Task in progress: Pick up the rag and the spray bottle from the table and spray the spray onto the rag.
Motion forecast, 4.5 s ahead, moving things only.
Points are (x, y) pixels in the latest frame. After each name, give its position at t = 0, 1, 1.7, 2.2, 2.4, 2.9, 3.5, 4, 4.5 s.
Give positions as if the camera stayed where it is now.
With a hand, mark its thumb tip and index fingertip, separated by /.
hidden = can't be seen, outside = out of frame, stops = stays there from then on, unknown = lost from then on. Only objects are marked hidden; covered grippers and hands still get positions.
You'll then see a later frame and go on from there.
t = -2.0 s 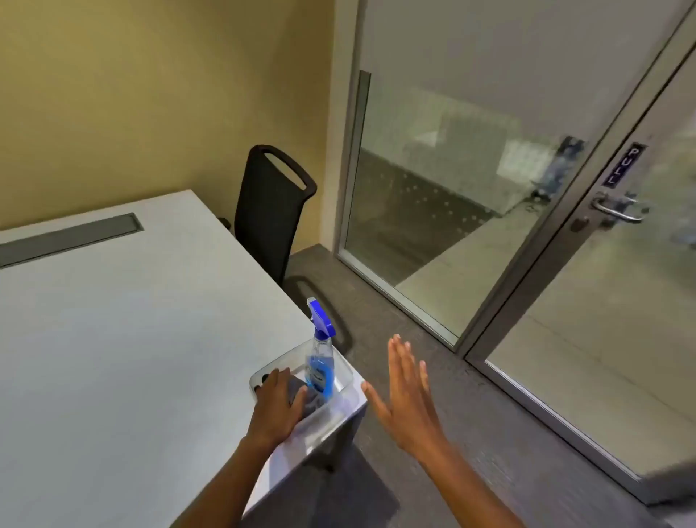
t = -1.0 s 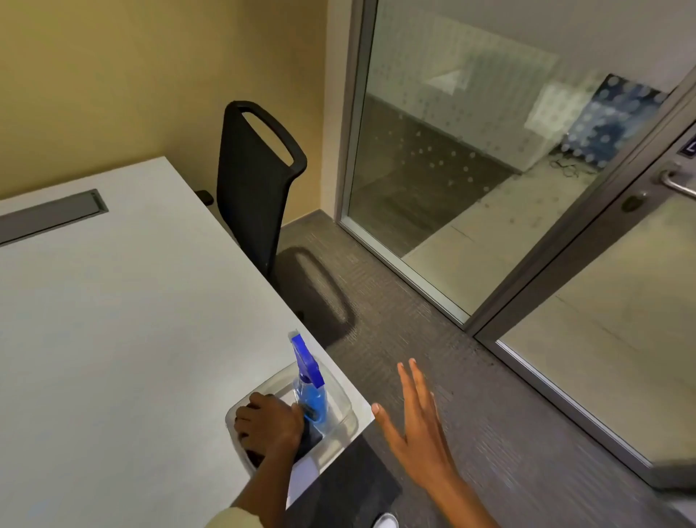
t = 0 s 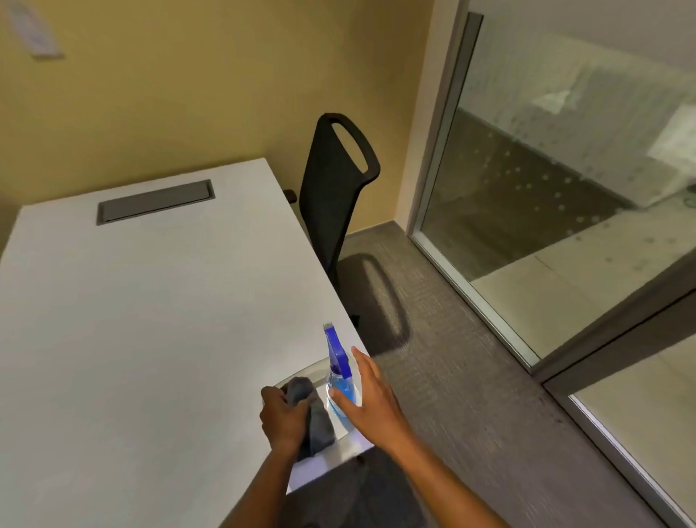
grey and orange rag: (309, 417) (293, 402) (332, 383) (336, 376) (340, 376) (338, 376) (273, 381) (215, 398) (216, 391)
blue spray bottle: (340, 380) (363, 363) (395, 466) (391, 473) (389, 479) (394, 482) (347, 375) (331, 369) (334, 375)
left hand: (309, 394)/(289, 397) (267, 393)/(285, 387) (295, 357)/(329, 357) (307, 344)/(341, 346) (307, 345)/(342, 346) (304, 345)/(337, 346) (237, 358)/(273, 353) (174, 377)/(210, 367) (175, 371)/(213, 360)
right hand: (330, 388)/(352, 347) (338, 342)/(345, 332) (338, 451)/(353, 410) (343, 446)/(361, 452) (338, 450)/(357, 438) (344, 457)/(362, 416) (307, 364)/(328, 324) (305, 349)/(318, 325) (308, 362)/(324, 341)

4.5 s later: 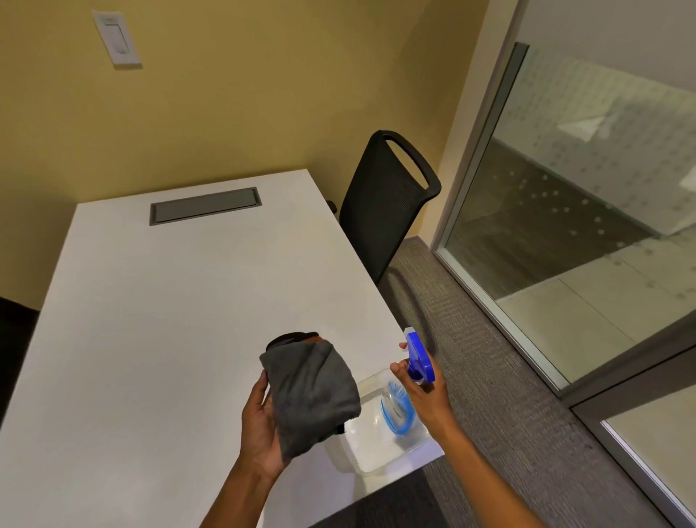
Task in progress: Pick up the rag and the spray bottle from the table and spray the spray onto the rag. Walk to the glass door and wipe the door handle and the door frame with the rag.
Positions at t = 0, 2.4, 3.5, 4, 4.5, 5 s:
grey and orange rag: (309, 392) outside outside outside outside outside
left hand: (273, 370)/(304, 362) outside outside outside outside outside
right hand: (391, 369)/(402, 350) outside outside outside outside outside

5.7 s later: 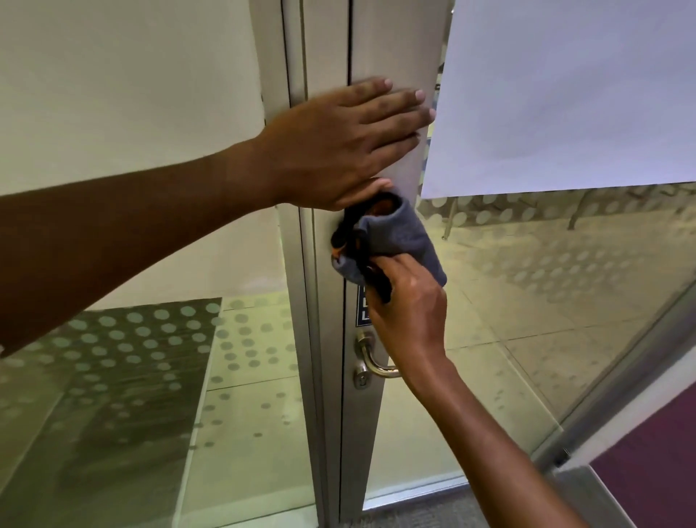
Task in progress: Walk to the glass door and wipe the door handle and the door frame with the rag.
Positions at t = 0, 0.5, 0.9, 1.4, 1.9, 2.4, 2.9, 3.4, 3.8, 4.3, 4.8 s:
grey and orange rag: (386, 241) (396, 272) (382, 287) (386, 312) (371, 356) (376, 366) (428, 371) (375, 369) (394, 377) (409, 379) (394, 378)
right hand: (366, 281)/(370, 263) (378, 308)/(380, 287) (376, 323)/(371, 302) (400, 337)/(390, 319) (353, 384)/(366, 337) (354, 401)/(372, 352) (428, 379)/(421, 345) (364, 396)/(376, 351) (383, 390)/(391, 351) (387, 391)/(398, 353) (395, 390)/(389, 355)

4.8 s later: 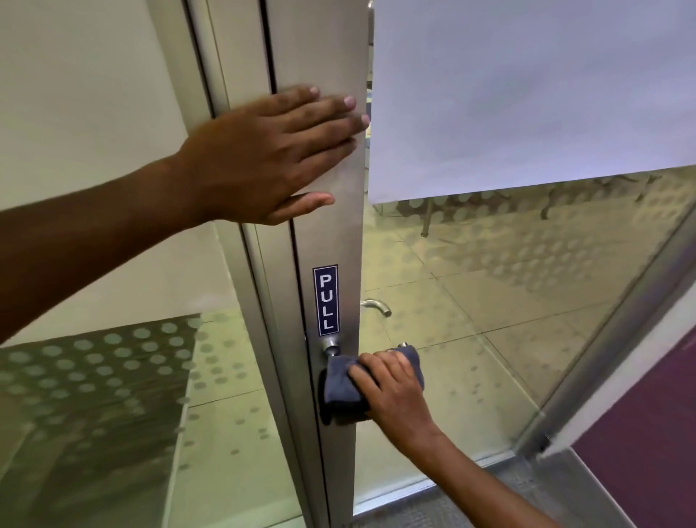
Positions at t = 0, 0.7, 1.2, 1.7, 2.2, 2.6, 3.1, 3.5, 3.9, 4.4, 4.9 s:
grey and orange rag: (361, 385) (398, 367) (361, 375) (343, 365) (449, 336) (338, 361) (358, 387) (406, 378) (330, 398) (414, 364) (449, 440)
left hand: (334, 186)/(354, 119) (337, 189)/(354, 119) (339, 191)/(357, 119) (338, 191)/(353, 120) (337, 190)/(350, 116) (337, 191)/(349, 119) (335, 189)/(351, 120) (338, 186)/(350, 120) (337, 192)/(349, 125) (348, 324)/(341, 261) outside/(361, 450)
right hand: (363, 397)/(354, 362) (409, 352)/(408, 365) (374, 363)/(362, 370) (337, 353)/(327, 353) (435, 322)/(446, 316) (322, 377)/(337, 323) (345, 399)/(342, 357) (403, 378)/(391, 345) (326, 403)/(327, 360) (427, 338)/(404, 333) (467, 417)/(426, 405)

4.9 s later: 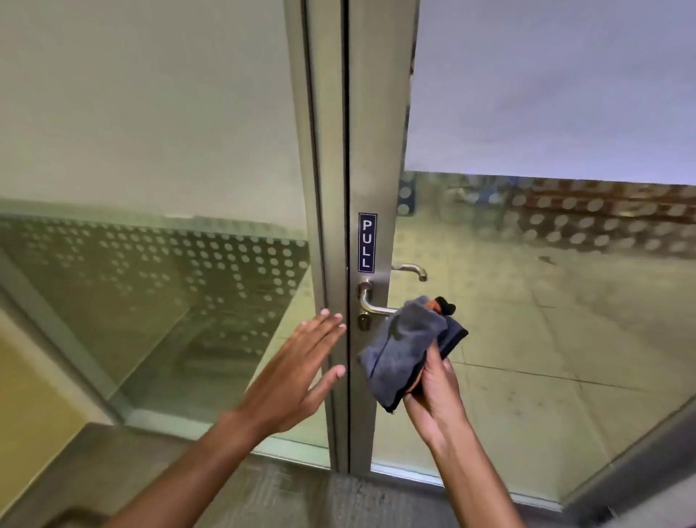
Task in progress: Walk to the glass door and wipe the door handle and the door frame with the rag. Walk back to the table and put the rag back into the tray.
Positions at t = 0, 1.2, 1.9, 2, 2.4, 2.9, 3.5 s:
grey and orange rag: (409, 347) outside hidden hidden hidden hidden hidden
left hand: (342, 365)/(343, 322) outside unknown
right hand: (423, 331)/(405, 325) outside unknown

